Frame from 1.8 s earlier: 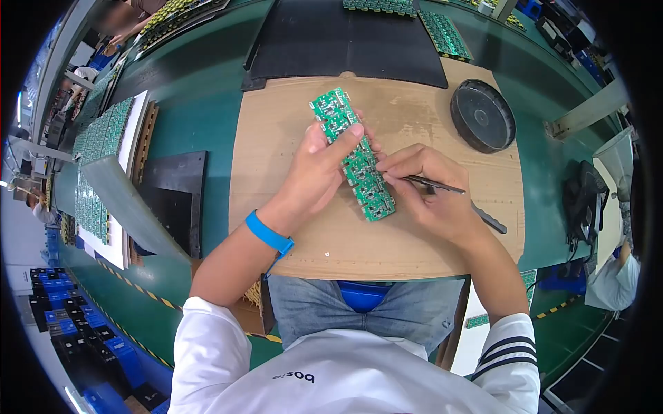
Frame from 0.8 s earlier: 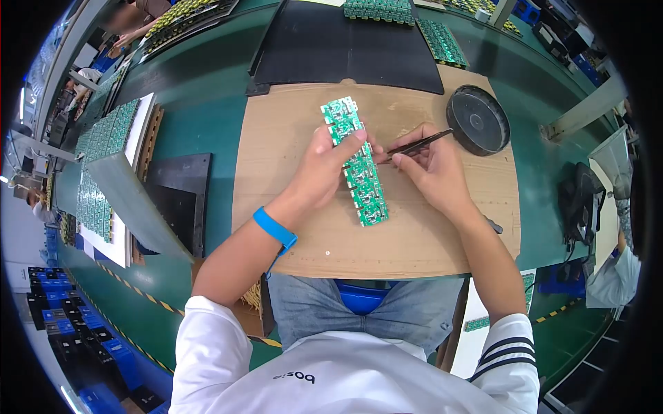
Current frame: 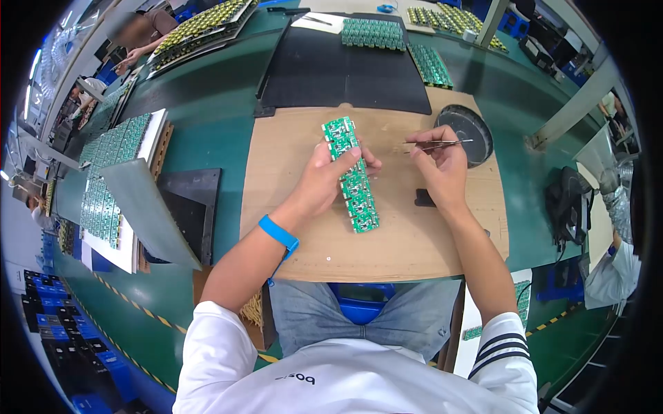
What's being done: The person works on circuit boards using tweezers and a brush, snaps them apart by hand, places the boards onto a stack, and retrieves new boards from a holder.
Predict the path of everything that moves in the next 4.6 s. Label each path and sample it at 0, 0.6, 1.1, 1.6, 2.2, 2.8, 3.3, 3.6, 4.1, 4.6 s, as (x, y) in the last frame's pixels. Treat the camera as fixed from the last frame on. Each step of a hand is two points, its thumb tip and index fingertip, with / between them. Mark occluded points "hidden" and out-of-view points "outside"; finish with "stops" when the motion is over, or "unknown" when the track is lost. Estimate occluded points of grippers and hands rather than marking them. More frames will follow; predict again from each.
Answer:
narrow green circuit board strip: (351, 175) (344, 164) (355, 114) (371, 73) (359, 55) (363, 47) (374, 49) stops
black tweezers: (438, 144) (396, 151) (397, 108) (387, 56) hidden hidden (427, 40) (435, 49) (455, 97) (477, 199)
wide circuit board panel with yellow transformers: (430, 65) (430, 65) (430, 65) (430, 65) (430, 65) (430, 65) (430, 65) (431, 70) (379, 102) (362, 184)
left hand: (357, 146)/(362, 142) (312, 120)/(344, 123) (319, 122)/(340, 114) (358, 146)/(363, 139) (357, 153)/(362, 151) (356, 152)/(361, 151) (357, 151)/(360, 152) (357, 151)/(360, 152) (312, 114)/(359, 128) (309, 158)/(338, 154)
right hand: (415, 149)/(419, 139) (378, 168)/(375, 164) (376, 131)/(376, 119) (385, 71)/(387, 64) (370, 59)/(367, 51) (374, 50)/(372, 47) (417, 44)/(427, 43) (417, 65)/(441, 64) (408, 149)/(422, 106) (462, 211)/(479, 198)

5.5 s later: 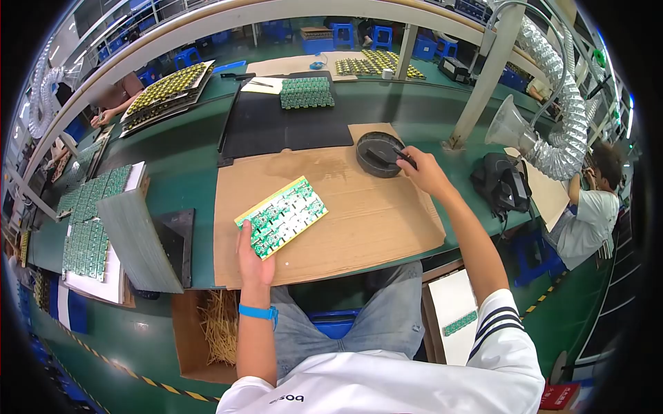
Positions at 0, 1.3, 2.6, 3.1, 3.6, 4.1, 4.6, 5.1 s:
wide circuit board panel with yellow transformers: (282, 217) (276, 221) (277, 220) (270, 226) (264, 226) stops
black brush: (396, 156) (391, 158) (401, 157) (392, 164) (294, 216) (320, 205) (292, 238) (353, 203)
right hand: (402, 160)/(404, 157) (394, 165)/(401, 160) (409, 167)/(414, 163) (392, 173)/(397, 173) (302, 224)/(308, 222) (321, 222)/(322, 219) (304, 251)/(302, 247) (360, 215)/(363, 212)

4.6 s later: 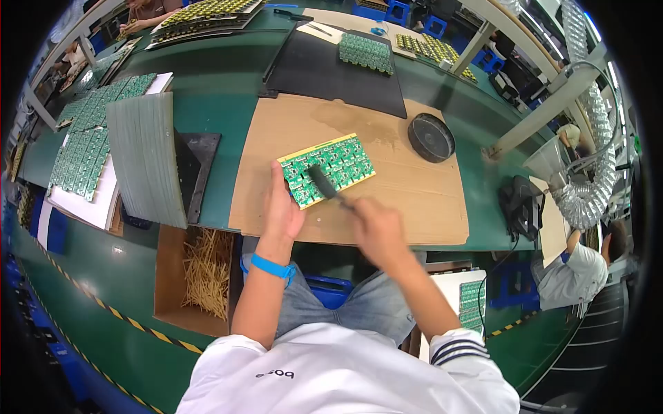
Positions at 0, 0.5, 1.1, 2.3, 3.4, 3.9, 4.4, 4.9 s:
black tweezers: hidden hidden hidden (325, 182) (327, 190) (187, 258) (184, 278) (202, 264)
wide circuit board panel with yellow transformers: (326, 171) (325, 169) (322, 196) (118, 164) (116, 158) (155, 275) (175, 300) (155, 338)
black brush: (335, 194) (400, 177) (425, 192) stops
thin yellow board edge strip: (317, 146) (316, 146) (306, 170) (136, 155) (135, 151) (164, 271) (175, 294) hidden
thin yellow board edge strip: (343, 189) (337, 191) (340, 223) (98, 171) (94, 155) (108, 227) (130, 283) (153, 322)
left hand: (274, 162)/(300, 155) (270, 162)/(298, 155) (255, 204)/(289, 185) (141, 183)/(111, 157) (136, 180)/(105, 155) (174, 286)/(137, 264) (179, 313)/(176, 284) (153, 342)/(151, 321)
right hand: (351, 212)/(351, 207) (409, 191)/(413, 189) (399, 203)/(399, 198) (309, 187)/(307, 189) (308, 195)/(307, 196) (174, 276)/(174, 267) (175, 297)/(174, 291) (194, 272)/(196, 268)

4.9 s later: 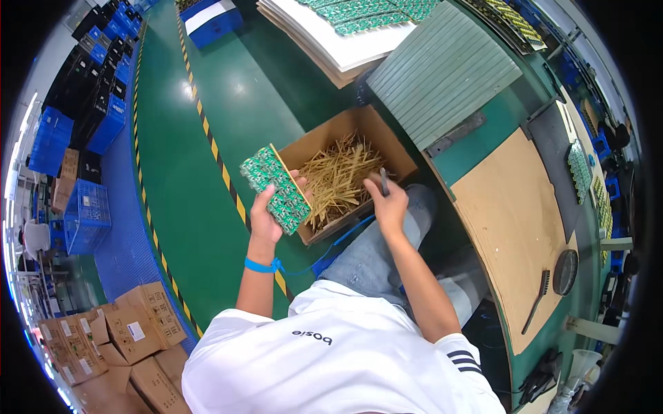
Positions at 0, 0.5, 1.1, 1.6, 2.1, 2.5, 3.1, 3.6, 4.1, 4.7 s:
black tweezers: (384, 182) (379, 205) (440, 251) (491, 251) (525, 250) (527, 250) (527, 253) (527, 255) (512, 239) (412, 191)
wide circuit board panel with yellow transformers: (276, 188) (326, 194) (385, 215) (422, 256) (424, 75) (447, 58) (451, 51) (438, 48) (410, 64) (347, 181)
thin yellow board edge strip: (291, 176) (348, 185) (387, 227) (427, 273) (444, 89) (463, 75) (465, 66) (454, 66) (436, 76) (381, 182)
left hand: (272, 190)/(286, 172) (313, 180)/(337, 173) (329, 186)/(396, 203) (408, 261)/(432, 246) (437, 99)/(409, 64) (455, 78)/(432, 47) (455, 76)/(436, 44) (447, 66)/(427, 34) (430, 85)/(404, 50) (359, 197)/(347, 160)
right hand: (371, 180)/(374, 179) (362, 208)/(361, 209) (428, 248)/(429, 232) (460, 263)/(460, 254) (528, 235)/(526, 224) (528, 239)/(525, 229) (527, 242)/(525, 236) (527, 243)/(525, 239) (496, 228)/(497, 216) (379, 198)/(379, 191)

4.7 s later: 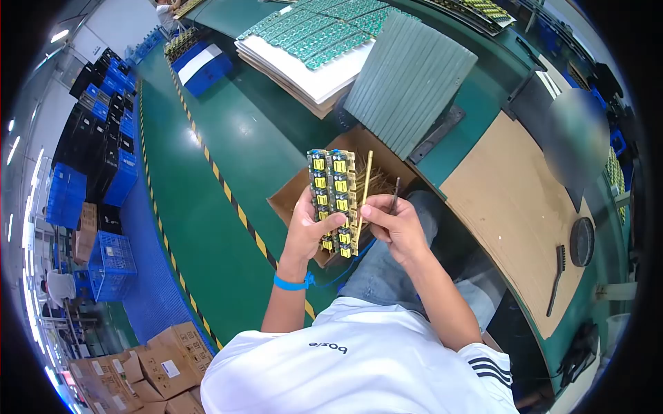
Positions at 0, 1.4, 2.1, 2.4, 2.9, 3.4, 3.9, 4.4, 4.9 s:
black tweezers: (395, 199) hidden (599, 230) (585, 219) (585, 222) stops
wide circuit board panel with yellow transformers: (334, 202) (565, 190) (556, 190) (554, 193) (553, 189) (554, 192) (556, 198) stops
black brush: (557, 277) (567, 271) (600, 242) stops
left hand: (345, 214)/(332, 183) (564, 148)/(580, 186) (552, 154)/(570, 187) (551, 157)/(566, 190) (549, 154)/(566, 186) (551, 157)/(567, 190) (554, 163)/(567, 194) (554, 165)/(568, 197) unknown
right hand: (364, 212)/(365, 205) (567, 278)/(572, 276) (618, 225)/(600, 219) (596, 216)/(583, 210) (578, 219)/(580, 209) (578, 220)/(581, 213) (580, 221)/(583, 213) (580, 222)/(585, 214) (577, 222)/(584, 221)

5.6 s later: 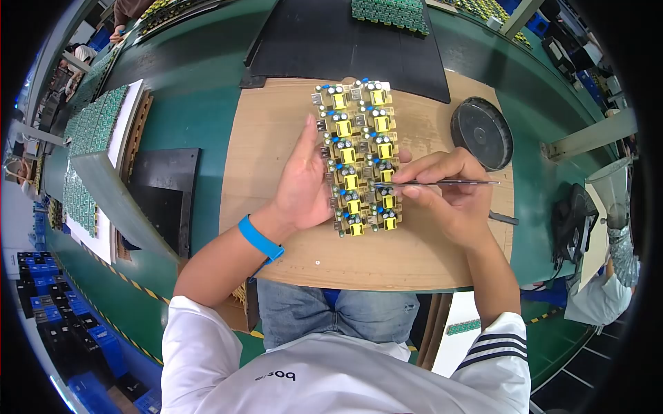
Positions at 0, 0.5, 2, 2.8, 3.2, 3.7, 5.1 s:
black tweezers: (437, 183) (443, 194) (427, 209) (415, 223) (415, 221) (420, 221) (423, 214)
wide circuit board panel with yellow transformers: (358, 157) (354, 154) (347, 148) (354, 156) stops
left hand: (304, 112)/(382, 116) (303, 109)/(380, 113) (295, 106)/(371, 106) (304, 112)/(379, 115) unknown
right hand: (407, 189)/(426, 180) (406, 196)/(423, 190) (393, 217)/(403, 211) (384, 210)/(393, 206) (385, 210)/(393, 206) (389, 207)/(398, 207) (396, 191)/(409, 194)

